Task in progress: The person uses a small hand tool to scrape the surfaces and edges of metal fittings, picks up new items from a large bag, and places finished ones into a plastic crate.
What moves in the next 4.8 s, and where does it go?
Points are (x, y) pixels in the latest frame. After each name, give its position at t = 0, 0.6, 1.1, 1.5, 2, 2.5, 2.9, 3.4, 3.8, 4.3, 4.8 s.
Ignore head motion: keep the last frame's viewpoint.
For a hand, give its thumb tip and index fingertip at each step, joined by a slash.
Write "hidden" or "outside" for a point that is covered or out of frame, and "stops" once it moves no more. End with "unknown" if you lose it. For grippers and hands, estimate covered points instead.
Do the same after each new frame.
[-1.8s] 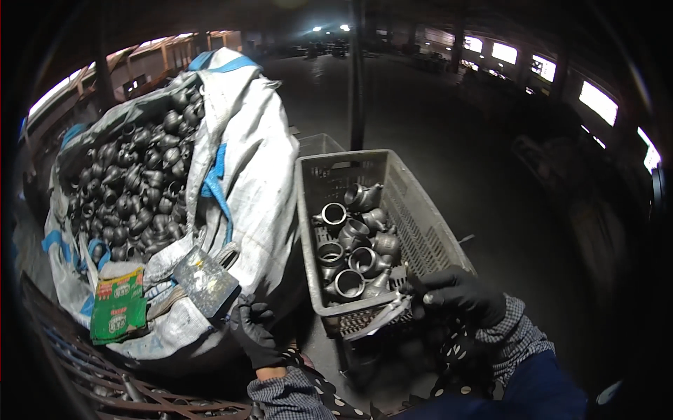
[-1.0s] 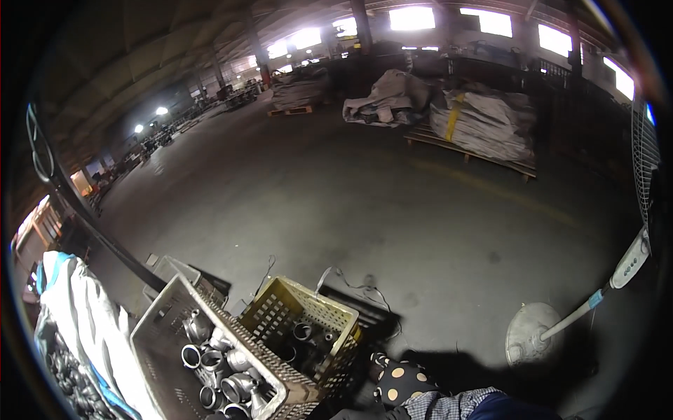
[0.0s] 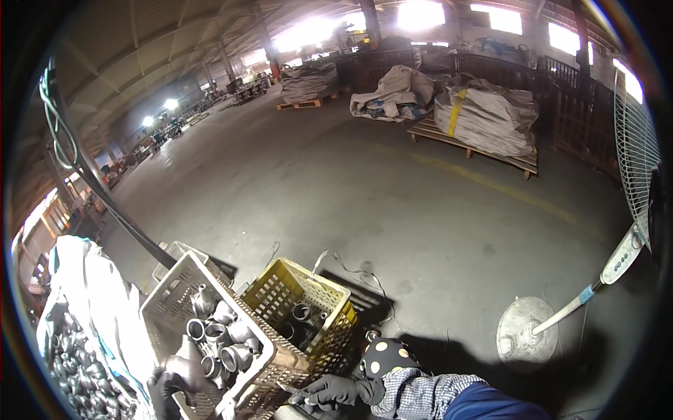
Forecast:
spouted metal fitting: (186, 366) outside outside outside outside outside stops
thin metal scraper tool: (292, 391) (305, 414) (312, 407) (311, 417) outside outside outside outside outside outside outside
left hand: (227, 366)/(225, 364) (288, 417)/(286, 413) outside outside outside outside outside outside outside outside outside
right hand: (303, 401)/(293, 400) outside outside outside outside outside outside outside outside outside outside

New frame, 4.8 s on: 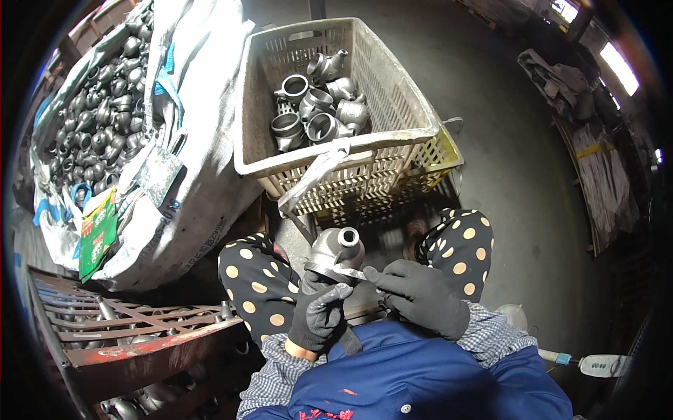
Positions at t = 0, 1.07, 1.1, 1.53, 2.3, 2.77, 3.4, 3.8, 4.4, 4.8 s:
thin metal scraper tool: (354, 274) (355, 273) (355, 274) (359, 275) (358, 273) (365, 279) (366, 280) (359, 278) (356, 275) (367, 283)
left hand: (331, 303)/(344, 291) (346, 296)/(348, 285) (345, 297)/(347, 286) (342, 296)/(343, 279) (350, 290)/(350, 278) (346, 291)/(345, 272) (345, 290)/(351, 273) (348, 289)/(342, 257) (345, 286)/(342, 262) (347, 297)/(340, 267)

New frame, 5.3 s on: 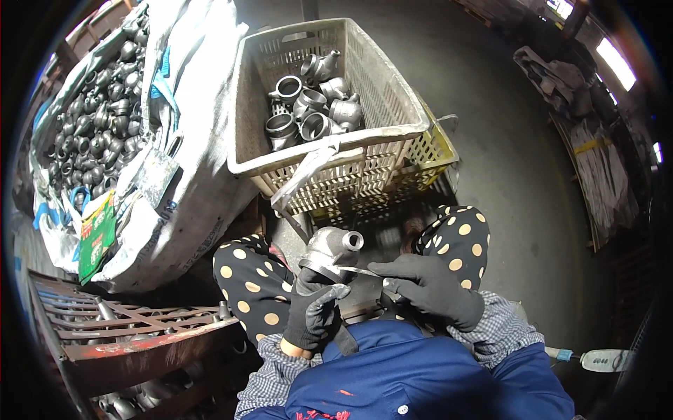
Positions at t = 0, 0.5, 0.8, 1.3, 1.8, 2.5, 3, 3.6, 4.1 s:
spouted metal fitting: (331, 253) (331, 253) (334, 254) (337, 255) (358, 265) (369, 265) (351, 256) (341, 274) (328, 270)
thin metal scraper tool: (361, 271) (359, 270) (355, 269) (360, 271) (370, 236) (407, 237) (405, 243) (376, 225) (356, 273)
left hand: (340, 303)/(339, 281) (334, 296)/(340, 281) (339, 289)/(337, 271) (344, 292)/(338, 259) (358, 293)/(353, 270) (354, 290)/(364, 271) (320, 268)/(346, 254) (304, 261)/(346, 252) (287, 264)/(339, 254)
right hand: (394, 284)/(375, 267) (390, 287)/(372, 266) (382, 283)/(364, 266) (390, 284)/(373, 267) (376, 271)/(368, 227) (380, 263)/(380, 239) (366, 270)/(371, 248) (363, 261)/(358, 224) (387, 288)/(370, 267)

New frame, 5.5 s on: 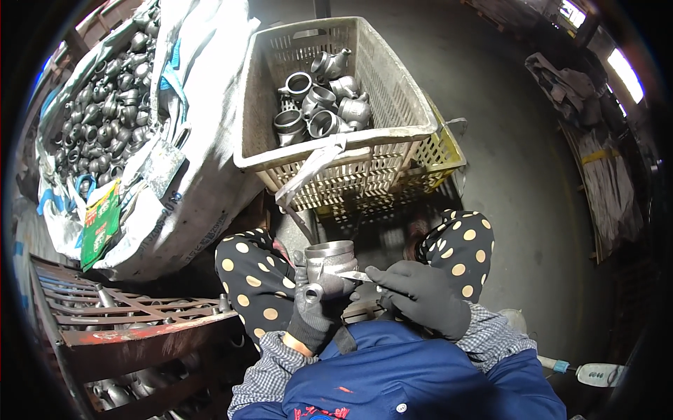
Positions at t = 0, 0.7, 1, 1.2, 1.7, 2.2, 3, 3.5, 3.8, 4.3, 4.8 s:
spouted metal fitting: (330, 269) (327, 268) (328, 268) (327, 269) (329, 269) (328, 269) (331, 269) (339, 269) (337, 270) (336, 266) (337, 253)
thin metal scraper tool: (357, 276) (361, 281) (360, 279) (360, 280) (360, 279) (358, 278) (370, 246) (368, 243) (362, 245) (366, 243) (392, 248)
left hand: (294, 261)/(338, 257) (294, 265)/(333, 264) (292, 262)/(335, 263) (295, 262)/(333, 259) (300, 264)/(327, 251) (295, 260)/(331, 252) (296, 261)/(339, 253) (296, 267)/(346, 253) (296, 261)/(344, 250) (297, 252)/(339, 245) (300, 252)/(299, 237)
right hand: (388, 294)/(372, 270) (380, 288)/(369, 276) (381, 287)/(372, 273) (387, 291)/(373, 273) (390, 292)/(371, 271) (379, 286)/(368, 273) (363, 274)/(364, 233) (356, 280)/(362, 233) (352, 282)/(358, 236) (355, 278)/(359, 236) (372, 268)/(365, 255)

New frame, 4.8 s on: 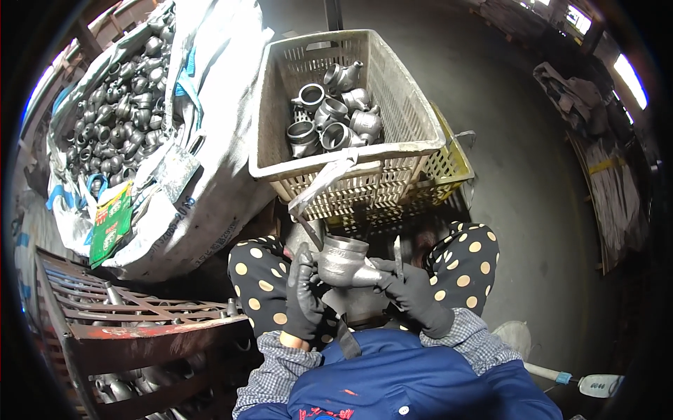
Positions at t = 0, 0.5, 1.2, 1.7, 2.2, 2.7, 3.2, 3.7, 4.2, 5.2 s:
spouted metal fitting: (345, 262) (351, 263) (360, 273) (348, 276) stops
thin metal scraper tool: (399, 258) (404, 249) (409, 244) (385, 254) (369, 277) (376, 276) (366, 275) (370, 279) (381, 251) hidden
left hand: (309, 261)/(309, 246) (320, 266)/(317, 253) (352, 294)/(328, 246) (358, 295)/(331, 247) (358, 296)/(325, 251) (358, 298)/(325, 252) (353, 295)/(332, 258) (354, 295)/(325, 253) (359, 300)/(326, 253) (353, 294)/(337, 256)
right hand: (378, 278)/(373, 265) (391, 264)/(380, 259) (395, 262)/(383, 259) (402, 277)/(395, 248) (399, 297)/(383, 276) (402, 279)/(384, 267) (396, 291)/(380, 271) (403, 291)/(383, 274) (393, 286)/(382, 251) (386, 291)/(365, 268)

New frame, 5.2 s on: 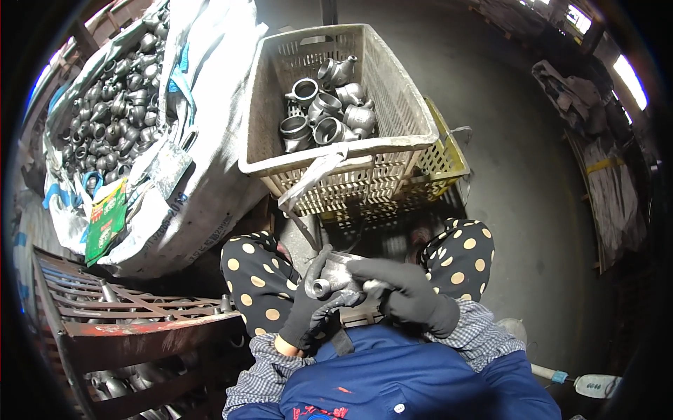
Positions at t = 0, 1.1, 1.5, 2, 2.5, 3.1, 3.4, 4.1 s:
thin metal scraper tool: hidden (386, 255) (369, 258) (358, 272) (349, 282) (337, 262) (328, 248) (264, 255)
stained rectangular metal plate: (169, 170) (169, 170) (169, 170) (169, 170) (169, 170) (174, 168) (177, 180) (202, 224)
left hand: (346, 291)/(329, 252) (288, 261)/(321, 246) (326, 301)/(317, 262) unknown
right hand: (378, 288)/(356, 264) (378, 268)/(369, 292) (369, 272)/(355, 288) (362, 301)/(349, 295) (361, 300)/(351, 288) (365, 279)/(358, 270) (346, 263)/(335, 245) (302, 269)/(272, 245)

